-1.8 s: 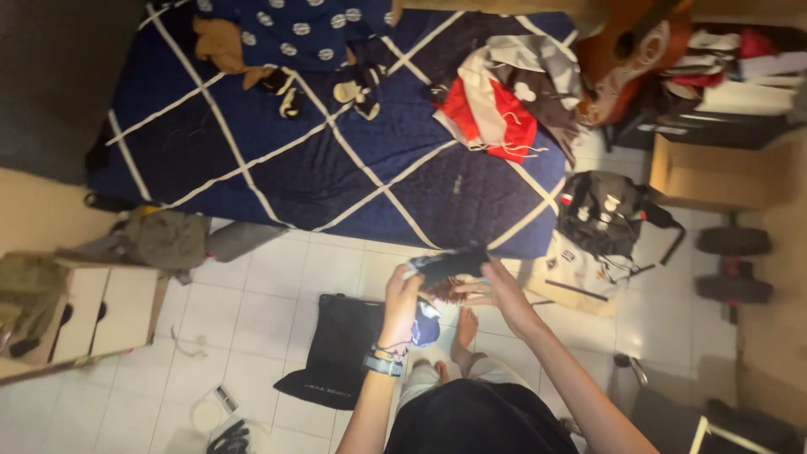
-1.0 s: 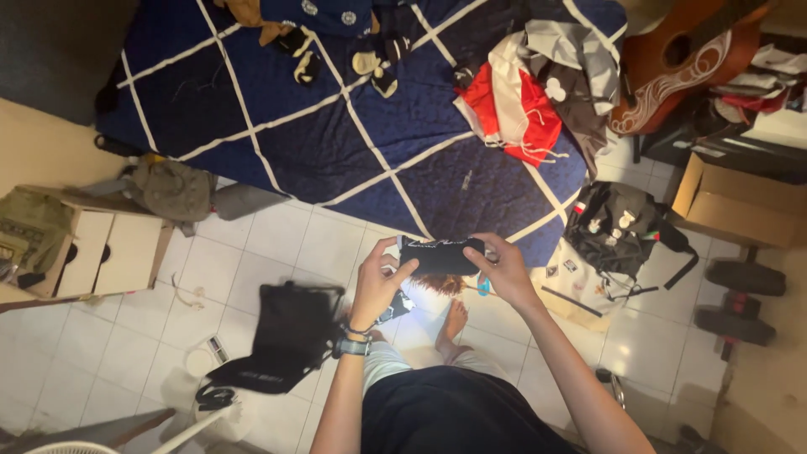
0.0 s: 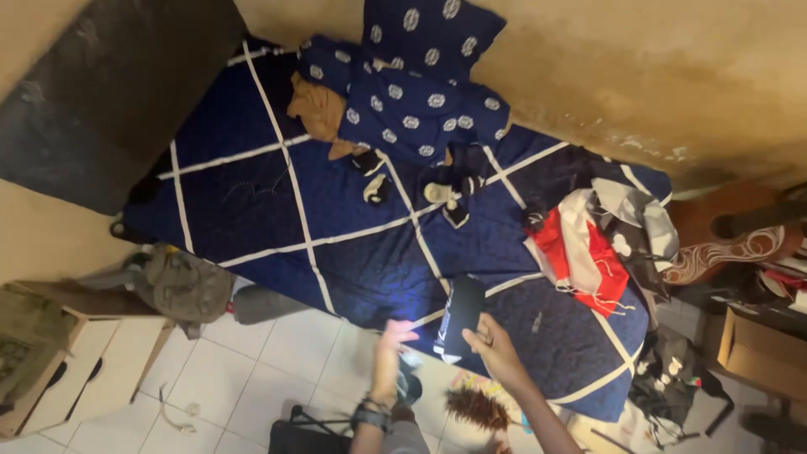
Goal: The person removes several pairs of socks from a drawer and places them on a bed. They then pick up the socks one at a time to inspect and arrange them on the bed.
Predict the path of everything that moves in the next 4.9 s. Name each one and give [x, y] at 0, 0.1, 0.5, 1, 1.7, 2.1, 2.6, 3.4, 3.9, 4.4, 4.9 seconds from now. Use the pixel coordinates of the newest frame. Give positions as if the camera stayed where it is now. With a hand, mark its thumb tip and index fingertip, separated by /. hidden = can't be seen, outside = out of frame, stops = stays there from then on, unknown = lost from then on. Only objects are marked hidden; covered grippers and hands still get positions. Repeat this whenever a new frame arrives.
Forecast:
black sock with white trim: [460, 318] [432, 292] [364, 268] [354, 226] [320, 172] [305, 126] [305, 126] hidden hidden hidden hidden
black sock with white pattern: [406, 376] [384, 343] hidden hidden [335, 180] [333, 137] [333, 137] hidden hidden hidden hidden
left hand: [390, 318]/[408, 317] [355, 306]/[374, 308] [340, 259]/[364, 257] [349, 254]/[351, 246] [314, 195]/[312, 190] [305, 182]/[307, 184] [384, 182]/[373, 197] outside outside outside outside
right hand: [464, 329]/[463, 318] [442, 322]/[438, 304] [385, 285]/[385, 283] [376, 239]/[373, 233] [350, 197]/[351, 188] [357, 169]/[373, 158] [415, 212]/[409, 215] outside outside outside outside

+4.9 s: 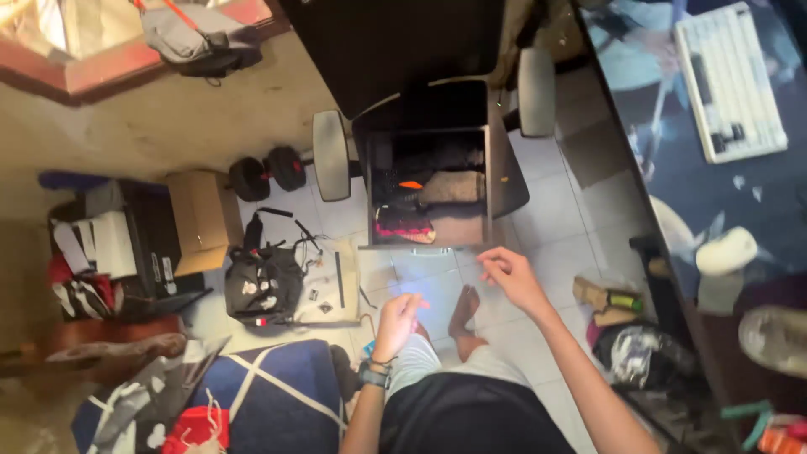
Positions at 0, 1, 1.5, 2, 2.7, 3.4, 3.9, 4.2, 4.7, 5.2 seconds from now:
pink and black sock: [403, 224] [388, 222] [382, 246] [409, 223] [468, 202] [448, 195] [444, 162] [444, 165] [421, 182] [430, 185]
pink and black sock: [406, 233] [386, 211] [383, 237] [411, 216] [467, 177] [444, 176] [418, 168] [423, 168] [417, 159] [437, 163]
left hand: [418, 303]/[426, 312] [388, 223]/[392, 221] [383, 244]/[385, 242] [392, 204]/[409, 202] [481, 184]/[461, 178] [451, 164]/[444, 151] [384, 159]/[387, 167] [397, 164]/[377, 159] [426, 147]/[416, 146] [429, 155]/[416, 137]
right hand: [486, 264]/[480, 262] [414, 210]/[412, 212] [400, 235]/[407, 233] [436, 219]/[425, 209] [502, 190]/[498, 189] [466, 164]/[458, 168] [471, 114]/[462, 118] [464, 118]/[452, 116] [431, 147]/[420, 131] [434, 150]/[418, 141]

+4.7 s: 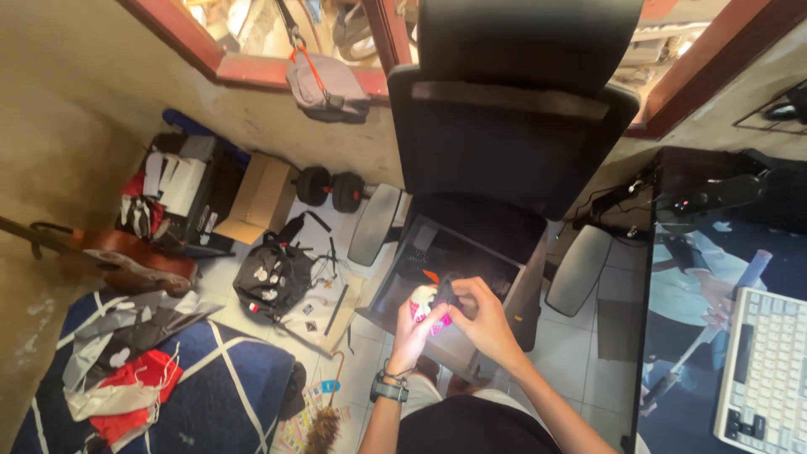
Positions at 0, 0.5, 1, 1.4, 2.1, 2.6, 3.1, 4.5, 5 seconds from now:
pink and black sock: [439, 309] [444, 318] [460, 290] [462, 304] [431, 312] [449, 310] [441, 318] [404, 363] outside
pink and black sock: [430, 317] [445, 331] [412, 292] [430, 307] [437, 338] [425, 347] [441, 354] [387, 403] outside
left hand: [445, 305]/[441, 292] [444, 316]/[441, 291] [400, 294]/[385, 281] [412, 294]/[408, 281] [404, 292]/[418, 296] [421, 293]/[430, 297] [408, 293]/[428, 294] [375, 382]/[373, 378] outside
right hand: [449, 309]/[448, 286] [451, 312]/[443, 294] [486, 290]/[479, 292] [464, 295]/[469, 291] [459, 313]/[443, 299] [468, 326]/[443, 295] [458, 322]/[447, 308] [432, 327]/[430, 326] outside

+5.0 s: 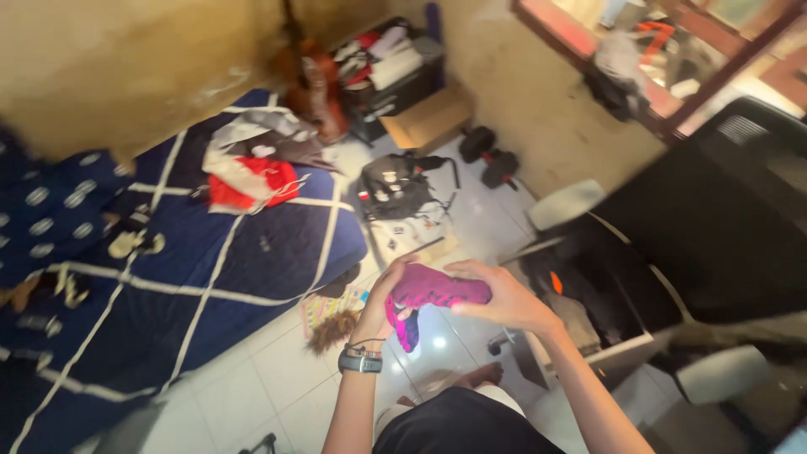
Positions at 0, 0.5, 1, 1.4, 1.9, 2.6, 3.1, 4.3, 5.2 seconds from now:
pink and black sock: [444, 289] [341, 341] [317, 327] [294, 348] [232, 346] [131, 364] [99, 360] [75, 372] [75, 372]
pink and black sock: [405, 324] [276, 407] [241, 440] [211, 411] [157, 429] outside outside outside outside
left hand: [396, 267]/[415, 258] [269, 362]/[277, 352] [191, 418]/[217, 407] [160, 420]/[167, 407] [119, 453]/[116, 436] outside outside outside outside
right hand: [454, 305]/[453, 260] [320, 360]/[315, 355] [284, 362]/[285, 351] [255, 375]/[248, 365] [179, 371]/[174, 360] [68, 392]/[69, 387] [36, 373]/[34, 369] outside outside

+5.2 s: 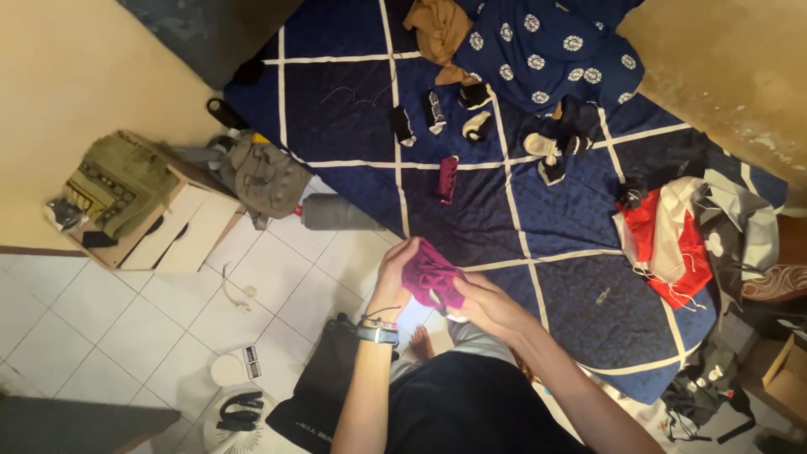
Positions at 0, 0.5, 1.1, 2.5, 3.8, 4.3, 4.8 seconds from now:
pink and black sock: [432, 275] [427, 294] [452, 287] [429, 273] [423, 178] stops
left hand: [415, 239]/[422, 245] [409, 261]/[419, 266] [428, 310]/[435, 277] [435, 265]/[427, 239] [418, 204]/[405, 197] [460, 226]/[464, 241] [560, 309]/[551, 325]
right hand: [455, 283]/[436, 281] [442, 308]/[425, 305] [466, 284]/[458, 286] [441, 300]/[440, 282] [464, 160]/[471, 156] [477, 224]/[470, 220] [599, 263]/[571, 267]

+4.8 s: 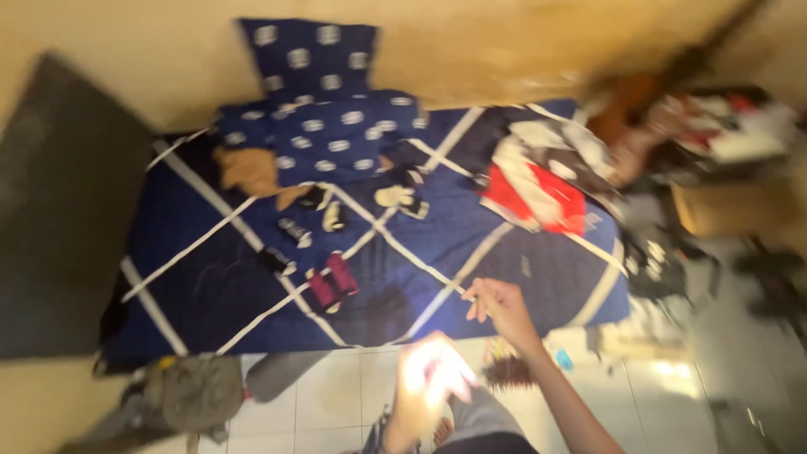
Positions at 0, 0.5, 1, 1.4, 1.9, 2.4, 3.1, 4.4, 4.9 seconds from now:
left hand: [461, 362]/[467, 377] outside outside outside outside outside outside outside outside
right hand: [480, 283]/[467, 299] outside outside outside outside outside outside outside outside

